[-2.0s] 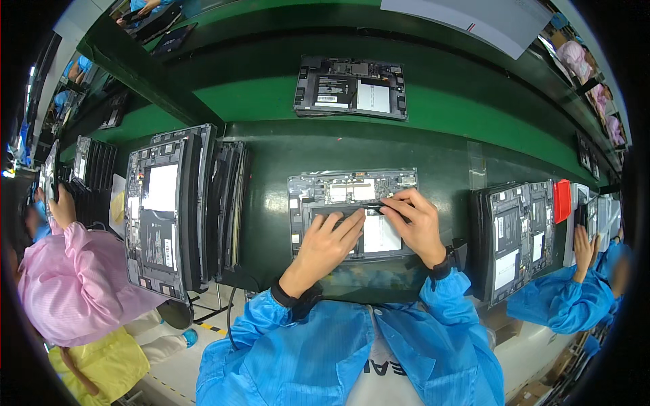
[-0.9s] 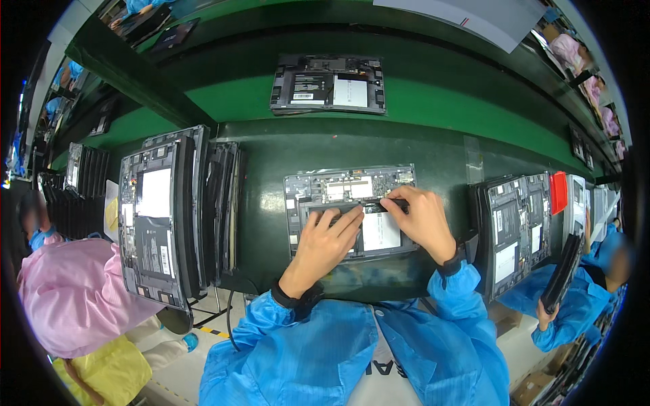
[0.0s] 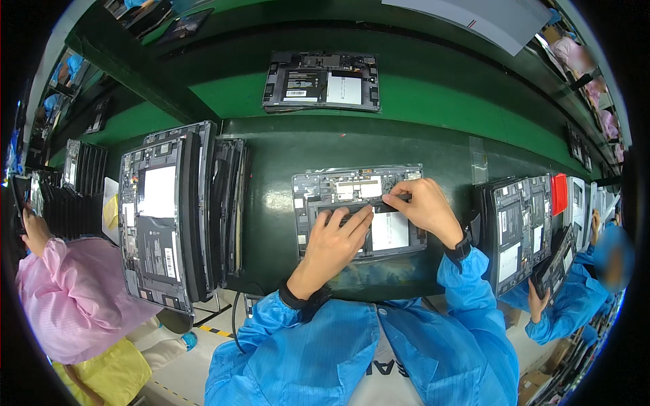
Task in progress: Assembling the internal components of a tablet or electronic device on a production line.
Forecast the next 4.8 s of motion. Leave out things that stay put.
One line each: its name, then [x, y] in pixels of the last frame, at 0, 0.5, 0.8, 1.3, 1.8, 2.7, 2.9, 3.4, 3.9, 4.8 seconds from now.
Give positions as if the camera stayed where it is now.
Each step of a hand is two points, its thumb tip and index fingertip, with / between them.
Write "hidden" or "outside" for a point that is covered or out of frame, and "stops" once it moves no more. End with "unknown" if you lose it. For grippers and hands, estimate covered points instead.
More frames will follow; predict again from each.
black tweezers: [399, 197] [409, 184] [383, 179] [383, 222] [386, 215] [388, 277] [382, 277] [417, 235] [401, 234] [385, 285]
small yellow tape piece: hidden hidden hidden hidden hidden hidden hidden [383, 225] [377, 225] [365, 225]
left hand: [361, 233]/[369, 214] [358, 235]/[368, 212] [355, 235]/[369, 213] [359, 287]/[377, 272] [377, 281]/[394, 267] [359, 298]/[358, 274] [357, 296]/[358, 273] [361, 259]/[372, 233] [358, 260]/[368, 234] [363, 315]/[365, 280]
right hand: [387, 199]/[394, 197] [395, 189]/[404, 182] [376, 199]/[388, 177] [387, 212]/[374, 198] [393, 222]/[391, 200] [372, 274]/[380, 268] [369, 272]/[374, 266] [404, 240]/[411, 229] [390, 238]/[392, 230] [375, 284]/[378, 275]

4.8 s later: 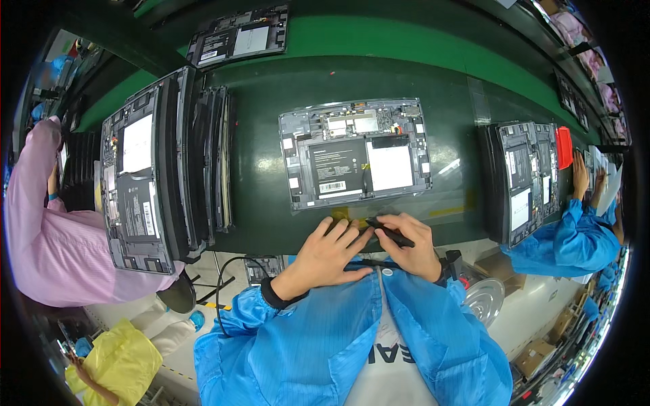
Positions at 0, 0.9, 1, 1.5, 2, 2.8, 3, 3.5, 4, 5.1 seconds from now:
black tweezers: [391, 233] [436, 99] [429, 94] [407, 93] [430, 122] [421, 163] [493, 241] hidden hidden [421, 118]
open tablet chassis: [353, 152] [353, 152] [353, 152] [353, 152] [354, 150] [355, 16] [358, 9] [328, 8] stops
open tablet chassis: [519, 183] [519, 183] [519, 183] [519, 183] [519, 183] [519, 183] [519, 183] [511, 180] [389, 122] [374, 132]
small yellow tape piece: hidden [407, 119] [402, 120] [395, 132] hidden hidden hidden hidden hidden hidden
left hand: [369, 270]/[368, 229] [395, 158]/[399, 124] [394, 162]/[401, 131] [394, 173]/[401, 141] [302, 152]/[263, 125] [306, 7]/[297, 2] outside [502, 120]/[492, 114] [300, 143]/[296, 117] [385, 167]/[389, 134]
right hand: [379, 233]/[382, 221] [432, 102]/[455, 76] [428, 97]/[448, 71] [402, 106]/[415, 67] [428, 129]/[432, 106] [419, 167]/[422, 151] [481, 228]/[483, 232] [508, 236]/[505, 227] [448, 144]/[436, 131] [420, 128]/[427, 117]

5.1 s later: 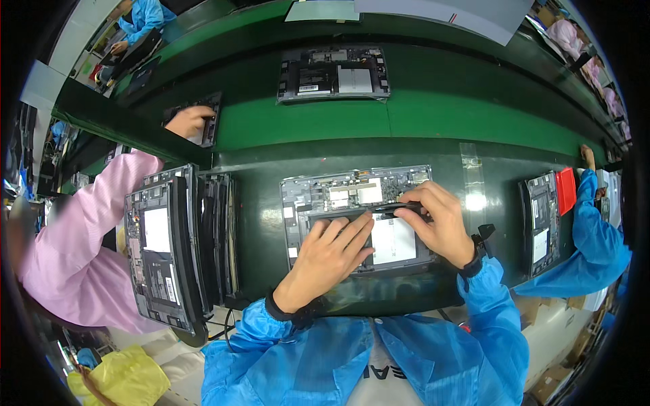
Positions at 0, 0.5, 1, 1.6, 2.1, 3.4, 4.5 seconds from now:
black tweezers: [400, 206] [384, 223] [383, 210] [382, 208] [405, 207] [378, 175] [400, 306]
left hand: [367, 251]/[370, 223] [367, 252]/[369, 225] [366, 251]/[370, 225] [367, 254]/[369, 227] [366, 249]/[370, 224] [362, 245]/[370, 221] [377, 307]/[380, 301]
right hand: [398, 216]/[407, 204] [388, 232]/[392, 217] [396, 214]/[399, 204] [394, 212]/[396, 203] [401, 206]/[409, 200] [376, 201]/[386, 177] [390, 316]/[393, 304]

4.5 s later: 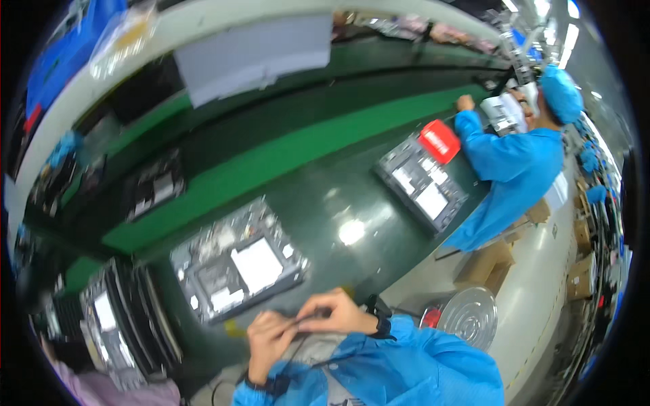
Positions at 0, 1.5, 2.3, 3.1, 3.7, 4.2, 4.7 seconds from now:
black tweezers: [308, 317] [300, 319] [285, 260] [322, 310] [307, 324] [303, 333] [376, 278]
small yellow tape piece: hidden hidden hidden hidden hidden [279, 320] [272, 286]
left hand: [296, 328]/[294, 321] [295, 346]/[283, 326] [254, 309]/[248, 281] [277, 339]/[274, 324] [278, 327]/[274, 315] [274, 324]/[272, 315] [258, 336]/[257, 325]
right hand: [303, 328]/[302, 318] [288, 324]/[287, 315] [276, 273]/[270, 261] [311, 314]/[312, 307] [298, 323]/[292, 314] [298, 331]/[287, 325] [372, 290]/[380, 272]

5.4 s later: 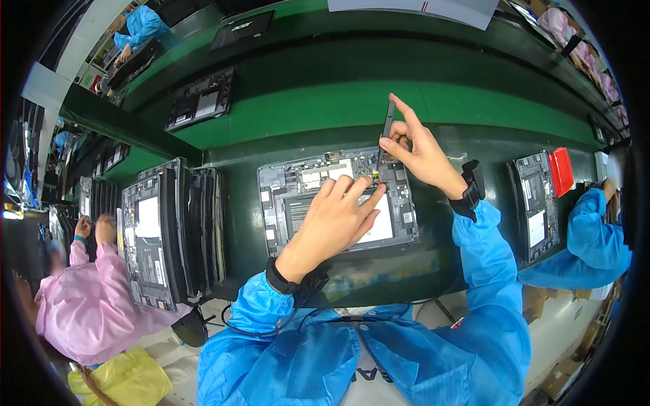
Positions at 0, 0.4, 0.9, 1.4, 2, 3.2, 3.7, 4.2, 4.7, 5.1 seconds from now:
black tweezers: [386, 130] [387, 133] [420, 121] hidden hidden [361, 198] [361, 196] [382, 196] [384, 190] [353, 177]
open tablet chassis: [337, 201] [337, 201] [337, 201] [342, 202] [307, 84] stops
left hand: [371, 214]/[382, 190] [370, 215]/[380, 190] [373, 214]/[380, 184] [278, 237]/[259, 207] [344, 235]/[351, 213] stops
right hand: [382, 144]/[391, 96] [382, 147]/[388, 101] [410, 127]/[412, 115] [409, 218]/[420, 187] [445, 66]/[444, 75] [371, 204]/[373, 193] [372, 203]/[373, 194] [372, 198]/[380, 194] [367, 192]/[377, 191] [354, 192]/[365, 175]

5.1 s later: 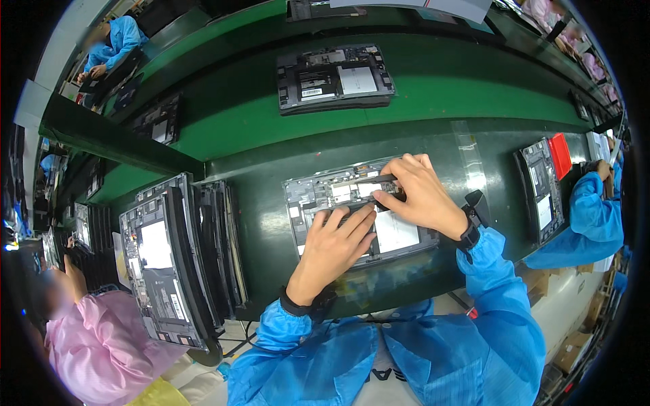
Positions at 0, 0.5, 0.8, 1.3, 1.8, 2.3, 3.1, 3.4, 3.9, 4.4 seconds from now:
black tweezers: [376, 180] [375, 176] [389, 224] [392, 266] [394, 303] [380, 298] [418, 224] [413, 224] [394, 277] [368, 291]
small yellow tape piece: hidden hidden hidden hidden hidden [355, 287] [374, 227] stops
left hand: [369, 236]/[373, 215] [366, 235]/[373, 214] [359, 235]/[373, 214] [362, 289]/[372, 276] [362, 312]/[362, 298] [348, 293]/[350, 279] [361, 261]/[374, 240] [366, 263]/[374, 239] [358, 312]/[357, 287] [364, 314]/[358, 289]
right hand: [379, 194]/[388, 176] [375, 194]/[381, 177] [390, 212]/[376, 198] [389, 285]/[382, 255] [371, 311]/[375, 303] [365, 294]/[368, 285] [404, 232]/[404, 221] [400, 230]/[401, 220] [378, 280]/[382, 273] [358, 291]/[359, 279]

